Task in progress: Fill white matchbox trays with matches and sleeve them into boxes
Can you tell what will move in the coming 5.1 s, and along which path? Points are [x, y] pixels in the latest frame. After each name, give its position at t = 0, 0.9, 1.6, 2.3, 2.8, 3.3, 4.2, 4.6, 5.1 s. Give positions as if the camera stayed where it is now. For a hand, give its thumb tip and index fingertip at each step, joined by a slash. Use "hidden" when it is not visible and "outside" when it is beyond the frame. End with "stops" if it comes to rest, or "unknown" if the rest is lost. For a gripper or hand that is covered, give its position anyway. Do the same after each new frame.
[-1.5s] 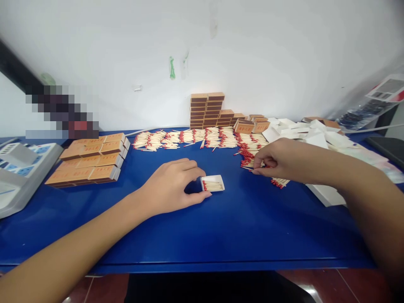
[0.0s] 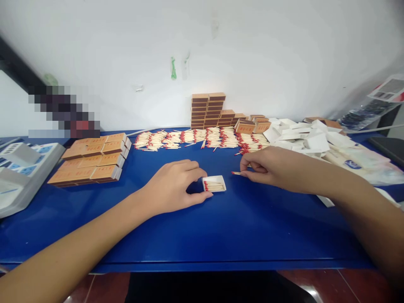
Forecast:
small bunch of red-tipped matches: hidden [253, 170] [253, 172] [248, 171] [217, 183] hidden hidden hidden hidden
small bunch of red-tipped matches: hidden hidden hidden hidden hidden [251, 170] [244, 178] [220, 184] hidden
left hand: [210, 193]/[206, 181] [210, 192]/[206, 182] [210, 192]/[206, 181] [210, 193]/[207, 181] [216, 195]/[208, 185] [210, 193]/[206, 181] [212, 194]/[208, 182] [220, 197]/[212, 185] [211, 194]/[208, 182]
right hand: [242, 174]/[250, 177] [251, 168]/[259, 171] [255, 174]/[263, 176] [249, 173]/[256, 176] [222, 182]/[222, 185] [251, 167]/[253, 170] [244, 180]/[254, 182] [227, 183]/[228, 187] [252, 169]/[256, 174]

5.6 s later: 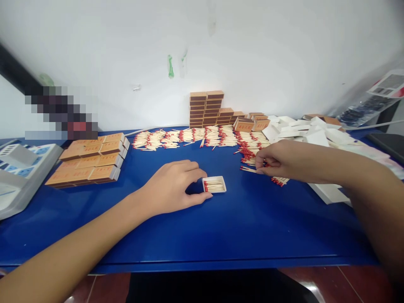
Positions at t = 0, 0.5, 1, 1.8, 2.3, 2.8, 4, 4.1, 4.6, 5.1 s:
small bunch of red-tipped matches: [249, 169] [250, 172] [251, 173] [246, 174] [218, 182] [217, 185] hidden hidden hidden hidden
small bunch of red-tipped matches: hidden hidden hidden hidden hidden hidden [249, 168] [248, 170] [216, 181] hidden
right hand: [259, 170]/[266, 176] [262, 171]/[268, 178] [267, 171]/[273, 179] [246, 176]/[258, 180] [224, 181]/[227, 184] [219, 185]/[225, 188] [248, 170]/[261, 175] [249, 171]/[259, 175] [223, 179]/[226, 182] [247, 160]/[251, 163]

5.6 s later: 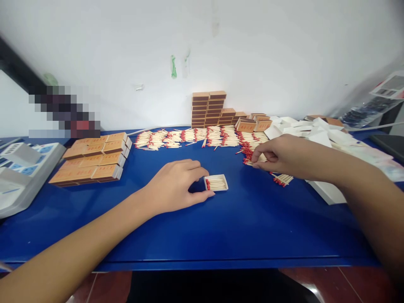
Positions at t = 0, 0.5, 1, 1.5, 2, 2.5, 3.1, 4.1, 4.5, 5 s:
small bunch of red-tipped matches: [252, 164] [252, 166] [251, 166] [237, 167] [217, 182] hidden hidden hidden hidden hidden
small bunch of red-tipped matches: hidden hidden hidden hidden hidden [255, 164] [252, 164] [225, 176] [221, 182] hidden
right hand: [253, 163]/[256, 168] [252, 165]/[255, 169] [250, 165]/[255, 170] [238, 167]/[246, 172] [219, 184]/[224, 187] [255, 160]/[264, 166] [253, 163]/[252, 168] [232, 176]/[233, 181] [225, 182]/[227, 185] [258, 163]/[264, 168]

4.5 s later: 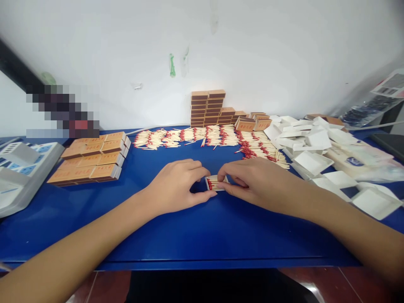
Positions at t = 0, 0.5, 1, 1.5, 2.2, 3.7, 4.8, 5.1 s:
small bunch of red-tipped matches: hidden [249, 162] [248, 162] [248, 164] [247, 165] [227, 167] [215, 181] [214, 181]
right hand: [221, 182]/[223, 186] [255, 163]/[260, 168] [249, 160]/[249, 165] [249, 164]/[254, 167] [246, 166]/[255, 170] [226, 167]/[234, 171] [221, 183]/[225, 187] [220, 181]/[224, 185]

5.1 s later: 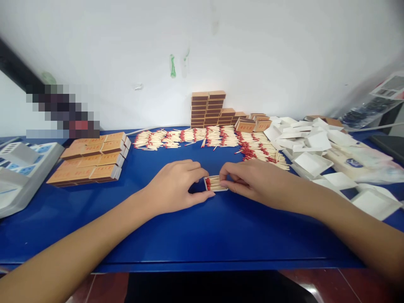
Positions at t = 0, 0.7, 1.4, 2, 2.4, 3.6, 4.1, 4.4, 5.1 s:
small bunch of red-tipped matches: hidden [250, 164] [250, 167] [249, 167] [248, 166] [247, 168] [215, 182] [215, 184] hidden
right hand: [222, 182]/[226, 186] [251, 167]/[258, 171] [251, 166]/[258, 171] [249, 168]/[263, 172] [245, 164]/[258, 169] [245, 168]/[256, 173] [222, 184]/[225, 186] [220, 188]/[224, 192] [246, 162]/[255, 165]

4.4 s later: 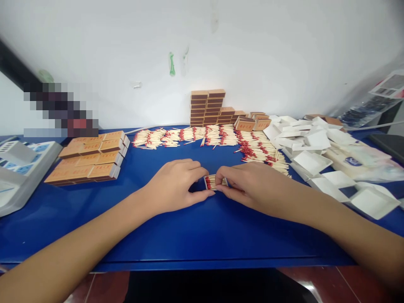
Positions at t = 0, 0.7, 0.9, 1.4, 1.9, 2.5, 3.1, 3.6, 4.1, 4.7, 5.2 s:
small bunch of red-tipped matches: hidden [249, 161] [248, 163] [246, 165] [244, 166] [241, 167] [216, 181] hidden hidden hidden hidden
right hand: [219, 186]/[223, 190] [245, 160]/[254, 164] [250, 162]/[255, 165] [249, 165]/[256, 170] [248, 169]/[258, 172] [241, 166]/[252, 171] [217, 182]/[222, 185] [234, 168]/[238, 172] [249, 162]/[253, 166] [259, 160]/[268, 168] [248, 163]/[257, 169]

